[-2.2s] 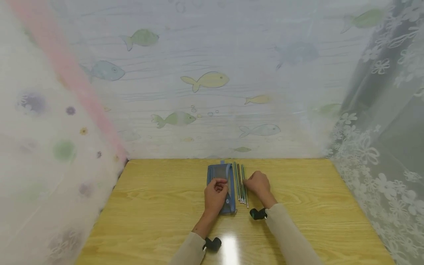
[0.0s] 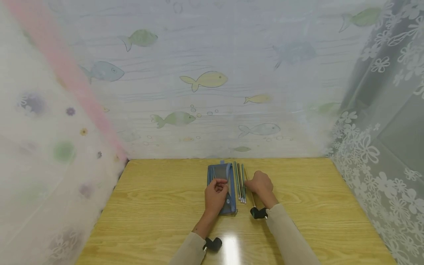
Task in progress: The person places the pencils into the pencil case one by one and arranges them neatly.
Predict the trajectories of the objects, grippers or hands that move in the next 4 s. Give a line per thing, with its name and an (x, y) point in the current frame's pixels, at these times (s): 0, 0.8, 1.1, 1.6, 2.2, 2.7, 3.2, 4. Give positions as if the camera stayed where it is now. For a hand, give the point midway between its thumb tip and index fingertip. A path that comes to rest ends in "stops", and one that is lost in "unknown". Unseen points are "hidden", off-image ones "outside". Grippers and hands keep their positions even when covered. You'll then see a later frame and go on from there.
yellow pencil: (250, 187) (242, 187) (240, 187) (237, 188) (234, 188) (233, 188) (232, 188) hidden
right hand: (247, 183) (238, 184) (236, 184) stops

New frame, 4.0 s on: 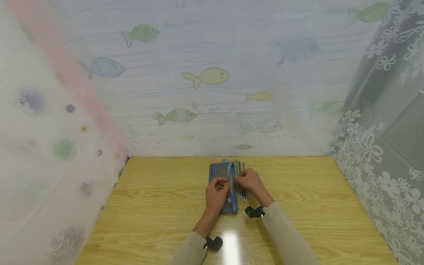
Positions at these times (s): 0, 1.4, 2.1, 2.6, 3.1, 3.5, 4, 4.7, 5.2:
teal pencil: (244, 182) (247, 182) (249, 184) (248, 185) (246, 185) (244, 185) (242, 184) (237, 185) (235, 186)
right hand: (235, 181) (245, 183) (246, 183) (245, 184) (244, 185) (243, 185) (242, 183) (237, 185) (235, 186)

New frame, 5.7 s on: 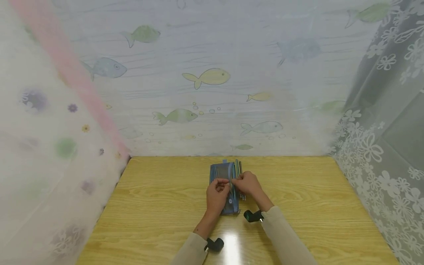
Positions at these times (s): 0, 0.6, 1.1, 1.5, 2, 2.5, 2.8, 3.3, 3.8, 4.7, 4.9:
blue mesh pencil case: (224, 188) (223, 189) (224, 189) (223, 189) (224, 189) (224, 189) (224, 190) (222, 184) (220, 178) (223, 187) (223, 187)
left hand: (227, 183) (227, 182) (227, 182) (226, 182) (226, 183) (227, 183) (227, 183) (225, 178) (223, 172) (225, 181) (226, 181)
right hand: (234, 185) (237, 184) (235, 184) (239, 180) (243, 185) (244, 184) (244, 185) (242, 181) (239, 176) (238, 188) (238, 189)

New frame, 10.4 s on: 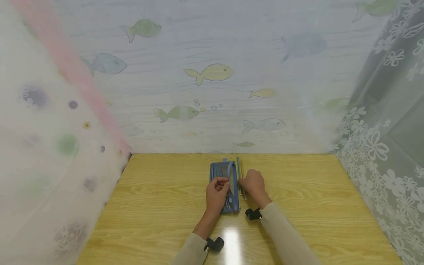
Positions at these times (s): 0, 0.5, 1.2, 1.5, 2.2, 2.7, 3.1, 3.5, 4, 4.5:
yellow pencil: (242, 180) (243, 182) (239, 185) (237, 185) (232, 184) hidden hidden hidden hidden hidden
right hand: (242, 182) (242, 182) (239, 186) (238, 186) (234, 185) (238, 180) (239, 180) (238, 182) (240, 186) (239, 191)

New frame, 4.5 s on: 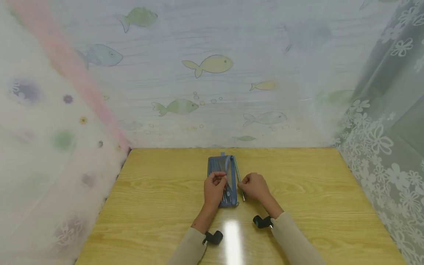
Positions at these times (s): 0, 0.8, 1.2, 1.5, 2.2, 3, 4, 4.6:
right hand: (239, 186) (233, 185) (232, 184) (233, 184) (232, 185) (236, 177) (256, 161) (261, 163)

